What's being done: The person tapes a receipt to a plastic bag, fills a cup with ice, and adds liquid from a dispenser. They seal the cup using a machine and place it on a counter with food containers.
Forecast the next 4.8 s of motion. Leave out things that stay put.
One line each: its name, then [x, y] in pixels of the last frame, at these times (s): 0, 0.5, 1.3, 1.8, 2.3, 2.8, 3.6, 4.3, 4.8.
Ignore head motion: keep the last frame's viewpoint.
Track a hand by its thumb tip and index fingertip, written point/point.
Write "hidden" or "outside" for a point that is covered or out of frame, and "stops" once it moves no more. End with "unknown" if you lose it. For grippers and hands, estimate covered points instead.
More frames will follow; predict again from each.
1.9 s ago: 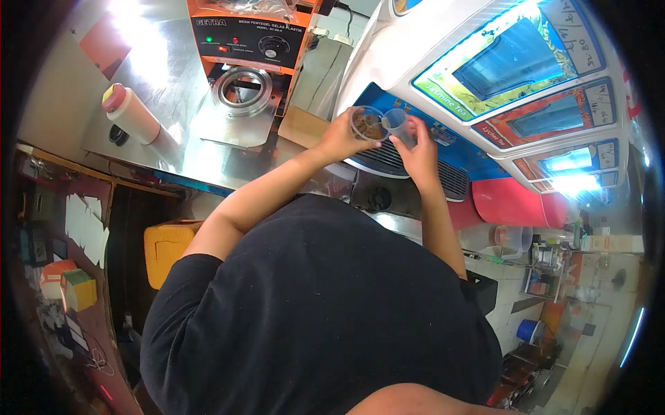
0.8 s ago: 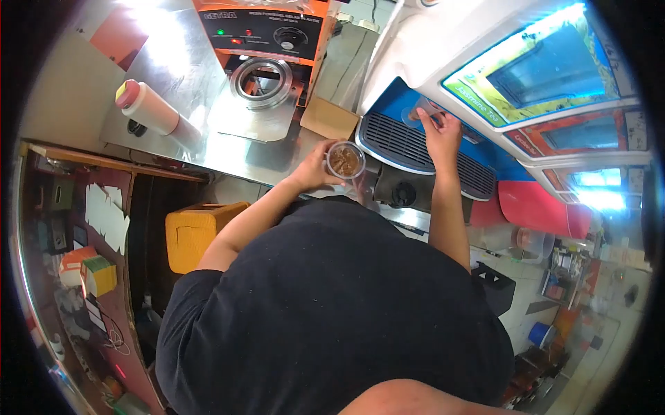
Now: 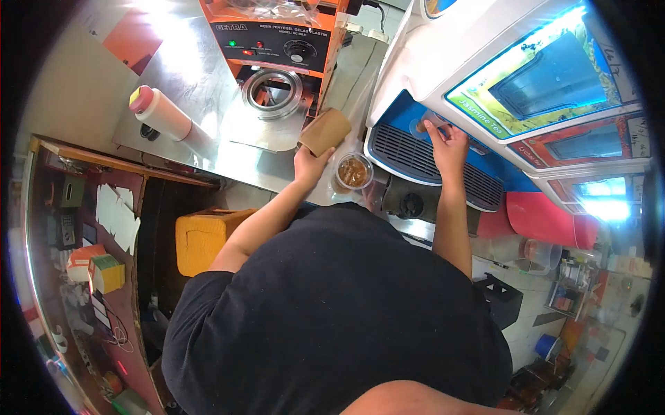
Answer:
clear plastic cup of iced tea: [353, 172] [353, 172] [358, 168] [363, 169] [363, 171] [355, 164] [316, 141] [265, 103] hidden
small clear measuring cup: [426, 126] [428, 127] [425, 127] [396, 163] [383, 175] [413, 140] stops
brown cardboard tube: [324, 132] [348, 109] [341, 98] stops
metal sliding cup tray of the sealer: [268, 106] [268, 106] [268, 106] [268, 106] [268, 106] [268, 106] [268, 106] [268, 106] [272, 87]
left hand: [333, 150]/[320, 142] [357, 118]/[359, 127] [365, 193]/[347, 134] [370, 189]/[348, 132] [370, 192]/[348, 133] [362, 185]/[330, 124] [280, 171]/[281, 141] [235, 154]/[248, 155] [268, 94]/[275, 98]
right hand: [429, 121]/[434, 114] [430, 121]/[435, 116] [428, 122]/[437, 112] [396, 174]/[406, 152] [396, 185]/[387, 166] [403, 146]/[420, 131] [291, 160]/[314, 107] [244, 120]/[257, 83] outside

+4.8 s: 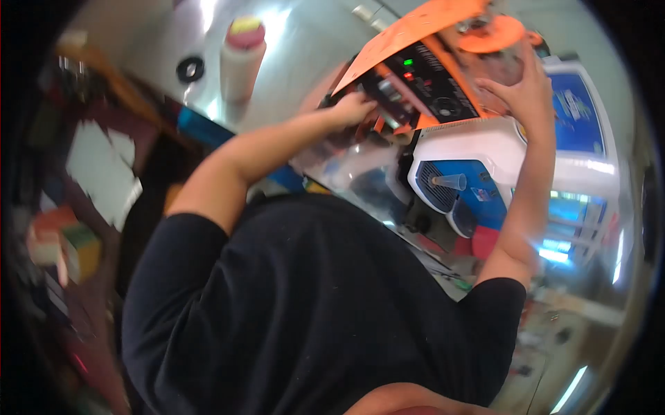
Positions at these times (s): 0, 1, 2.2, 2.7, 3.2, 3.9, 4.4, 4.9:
metal sliding cup tray of the sealer: [382, 102] [384, 100] [386, 99] [389, 100] hidden hidden hidden [415, 107]
roll of clear sealing film: [497, 57] [493, 47] [499, 59] [506, 77] [511, 64] [514, 63] [513, 64] [509, 67]
sealer lever with black grip: [565, 63] [565, 63] hidden hidden hidden [537, 162] [505, 176] [508, 174]
left hand: [374, 105]/[373, 110] [376, 101]/[373, 102] [376, 100]/[377, 107] [378, 98]/[379, 103] [491, 134]/[516, 111] [521, 80]/[546, 83] [504, 92]/[549, 92] [441, 126]/[431, 129]
right hand: [491, 72]/[522, 38] [475, 64]/[510, 28] [483, 58]/[507, 19] [502, 71]/[503, 23] [519, 33]/[499, 21] [571, 190]/[550, 192] [523, 208]/[508, 211] [524, 206]/[510, 208]

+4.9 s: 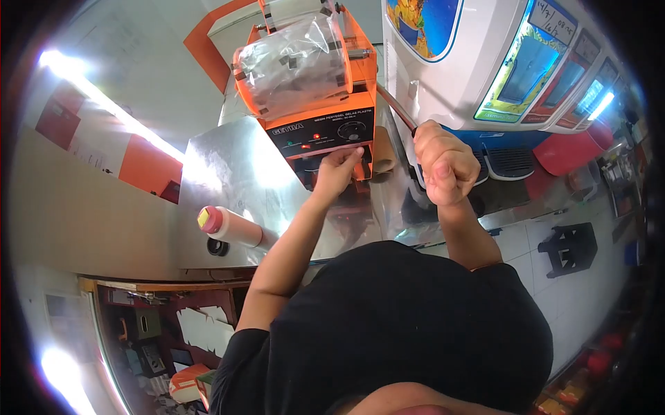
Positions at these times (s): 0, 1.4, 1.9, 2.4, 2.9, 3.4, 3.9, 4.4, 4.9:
clear plastic cup of iced tea: hidden hidden [341, 183] [337, 181] [343, 180] [318, 184] [323, 226] [368, 265] [392, 337]
metal sliding cup tray of the sealer: [327, 163] hidden [341, 197] [337, 190] stops
sealer lever with black grip: [419, 135] hidden hidden hidden hidden hidden hidden outside outside

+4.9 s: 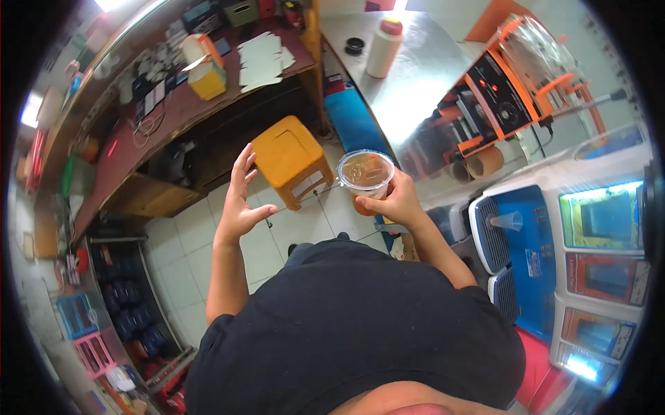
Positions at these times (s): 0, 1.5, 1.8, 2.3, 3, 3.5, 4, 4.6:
clear plastic cup of iced tea: [366, 176] [78, 285] [73, 284] [76, 296] [88, 288] stops
left hand: [280, 211]/[249, 146] [80, 299]/[69, 299] [72, 298]/[63, 300] [73, 310]/[67, 311] [85, 319]/[84, 322] [100, 335]/[102, 338] [135, 375]/[144, 379] [140, 395]/[145, 396]
right hand: [360, 200]/[367, 162] [85, 294]/[71, 281] [79, 294]/[67, 282] [79, 298]/[73, 290] [91, 293]/[85, 284] [84, 281]/[81, 277] [77, 268]/[78, 262] [66, 274]/[66, 272]

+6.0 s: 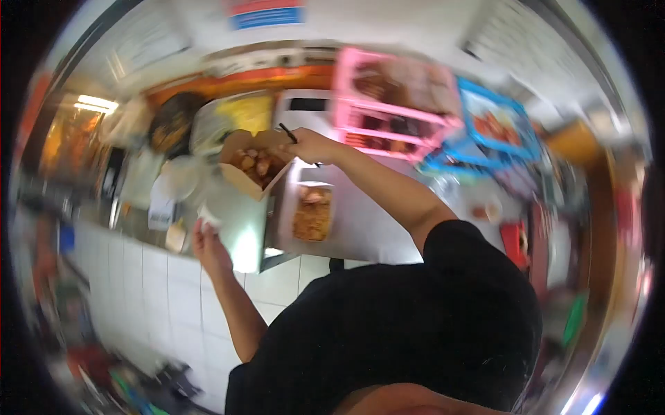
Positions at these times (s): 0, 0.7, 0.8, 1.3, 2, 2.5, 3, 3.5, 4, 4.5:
clear plastic cup of iced tea: [487, 212] [487, 212] [487, 212] [487, 212] [487, 212] [487, 212] [487, 212] [484, 208] [439, 198] [404, 208]
black pen: [295, 140] [493, 228] [500, 255] [506, 250] [501, 254] [522, 228] hidden hidden hidden hidden
white paper receipt: [209, 217] [476, 253] [476, 256] [488, 245] [489, 239] [489, 235] [498, 226] stops
brown paper box of fried food: [257, 162] [466, 212] stops
clear plastic bag: [447, 189] [447, 189] [447, 189] [447, 189] [447, 189] [447, 189] [447, 189] [447, 189] [422, 203] [410, 213]
left hand: [210, 226]/[205, 218] [475, 255]/[479, 250] [478, 261]/[479, 253] [485, 251]/[490, 240] unknown
right hand: [284, 151]/[285, 152] [490, 228]/[484, 228] [508, 235]/[496, 234] [499, 250]/[498, 250] [494, 253]/[493, 252] [518, 230]/[523, 224] [517, 234]/[523, 223] [487, 217]/[486, 198] [442, 211]/[439, 187] [415, 204]/[417, 194]

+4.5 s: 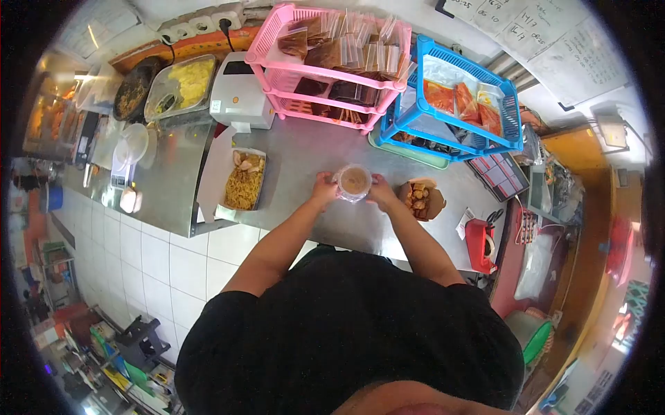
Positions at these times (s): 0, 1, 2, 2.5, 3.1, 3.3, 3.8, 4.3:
clear plastic cup of iced tea: [354, 183] [354, 186] [353, 190] [364, 193] [410, 348] [416, 376] [434, 409] [466, 411]
clear plastic bag: [352, 190] [352, 190] [354, 192] [367, 197] [419, 367] [426, 393] outside outside
left hand: [339, 179]/[334, 176] [337, 179]/[337, 179] [343, 178]/[337, 178] [352, 196]/[353, 192] [418, 327]/[439, 315] [430, 376]/[449, 358] [446, 410]/[456, 407] [472, 412]/[471, 411]
right hand: [366, 180]/[373, 169] [373, 182]/[370, 184] [376, 182]/[373, 182] [382, 199]/[389, 200] [415, 329]/[419, 321] [433, 375]/[430, 368] outside outside

